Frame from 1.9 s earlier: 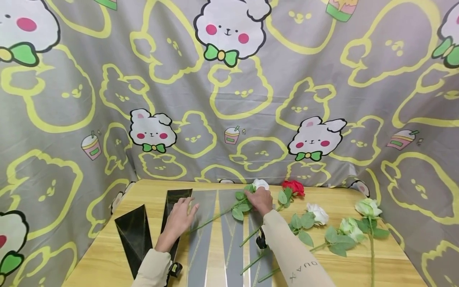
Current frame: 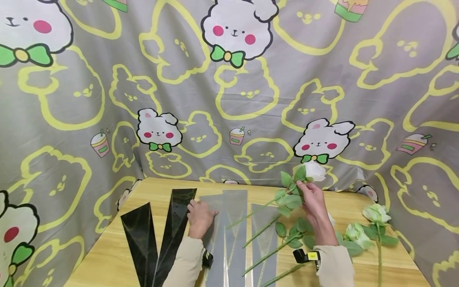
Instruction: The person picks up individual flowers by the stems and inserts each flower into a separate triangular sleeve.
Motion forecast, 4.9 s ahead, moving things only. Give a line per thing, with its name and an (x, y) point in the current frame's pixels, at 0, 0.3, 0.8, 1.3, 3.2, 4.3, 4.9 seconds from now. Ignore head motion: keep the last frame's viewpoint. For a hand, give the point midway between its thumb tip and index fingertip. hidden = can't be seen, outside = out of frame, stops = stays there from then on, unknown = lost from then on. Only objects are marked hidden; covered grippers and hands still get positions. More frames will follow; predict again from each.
white rose: (289, 192) (293, 195) (289, 200) (288, 196) (330, 163) (301, 148) (285, 141)
translucent gray triangular sleeve: (214, 232) (213, 229) (209, 223) (215, 222) (216, 213) (221, 213) (228, 213)
left hand: (210, 211) (212, 210) (210, 199) (217, 194) (224, 199) (235, 199) (242, 195)
right hand: (300, 182) (304, 186) (294, 191) (292, 190) (341, 158) (310, 141) (290, 134)

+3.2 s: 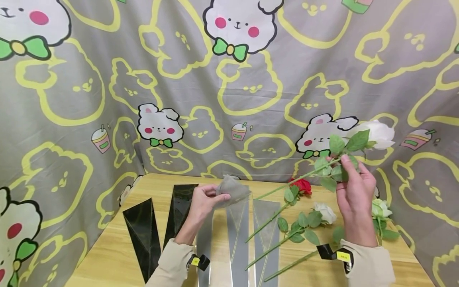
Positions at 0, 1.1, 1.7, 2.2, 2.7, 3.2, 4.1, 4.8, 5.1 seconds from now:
white rose: (336, 160) (307, 145) (290, 137) (279, 138) (266, 146) (256, 154) (257, 155) (252, 159) (251, 165)
translucent gray triangular sleeve: (219, 209) (224, 210) (231, 210) (234, 214) (241, 212) (241, 211) (239, 211) (242, 214) (242, 214)
left hand: (227, 195) (238, 196) (245, 191) (237, 195) (237, 191) (246, 188) (241, 187) (246, 187) (247, 185)
right hand: (346, 154) (315, 137) (295, 130) (283, 129) (271, 139) (260, 147) (261, 149) (256, 154) (254, 158)

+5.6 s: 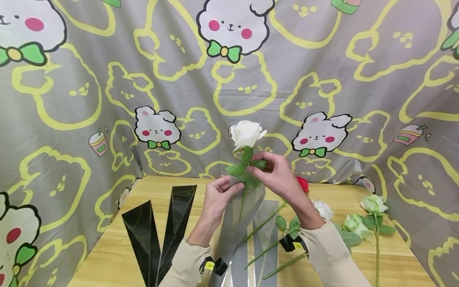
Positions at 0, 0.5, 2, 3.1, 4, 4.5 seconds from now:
white rose: (246, 171) (246, 167) (248, 175) (245, 176) (245, 177) (244, 182)
left hand: (243, 183) (244, 184) (239, 180) (234, 178) (238, 185) (237, 185)

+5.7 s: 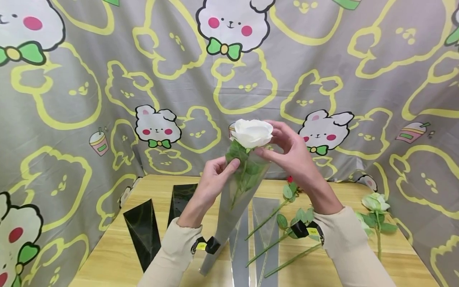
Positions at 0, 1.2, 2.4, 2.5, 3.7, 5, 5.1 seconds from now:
white rose: (245, 166) (244, 178) (243, 185) (244, 187) (239, 190) (223, 164) (222, 164)
translucent gray triangular sleeve: (234, 199) (234, 207) (234, 206) (234, 206) (232, 204) (228, 192) (226, 192)
left hand: (241, 165) (243, 169) (243, 169) (243, 169) (241, 165) (215, 126) (213, 127)
right hand: (259, 137) (258, 158) (256, 163) (255, 165) (252, 170) (234, 181) (230, 186)

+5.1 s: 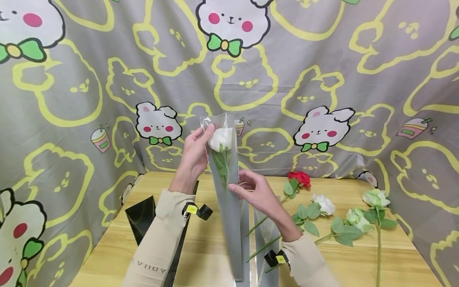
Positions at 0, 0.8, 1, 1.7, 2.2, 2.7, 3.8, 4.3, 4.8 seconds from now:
white rose: (222, 161) (214, 185) (214, 191) (212, 197) (208, 196) (203, 193) stops
translucent gray triangular sleeve: (227, 188) (214, 214) (212, 219) (211, 222) (206, 222) stops
translucent gray triangular sleeve: (244, 225) (244, 225) (244, 225) (244, 225) (244, 225) (244, 225) (238, 221) (232, 212) (225, 210)
left hand: (214, 124) (211, 167) (210, 176) (206, 179) (226, 182) (242, 194) (239, 195) (238, 190) (228, 179)
right hand: (230, 183) (219, 203) (216, 209) (219, 211) (261, 191) (292, 191) (292, 199) (292, 198) (291, 190)

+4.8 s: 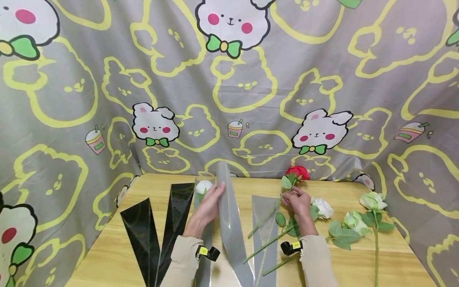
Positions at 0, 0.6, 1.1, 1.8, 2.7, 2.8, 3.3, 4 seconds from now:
red rose: (287, 191) (291, 177) (295, 170) (312, 125) (289, 120) (284, 123) (267, 133) (252, 154)
translucent gray triangular sleeve: (231, 222) (227, 214) (225, 209) stops
left hand: (226, 182) (224, 183) (228, 184) (234, 186) (241, 189) stops
right hand: (290, 192) (294, 180) (297, 176) (310, 128) (287, 124) (284, 126) (268, 143) (254, 161)

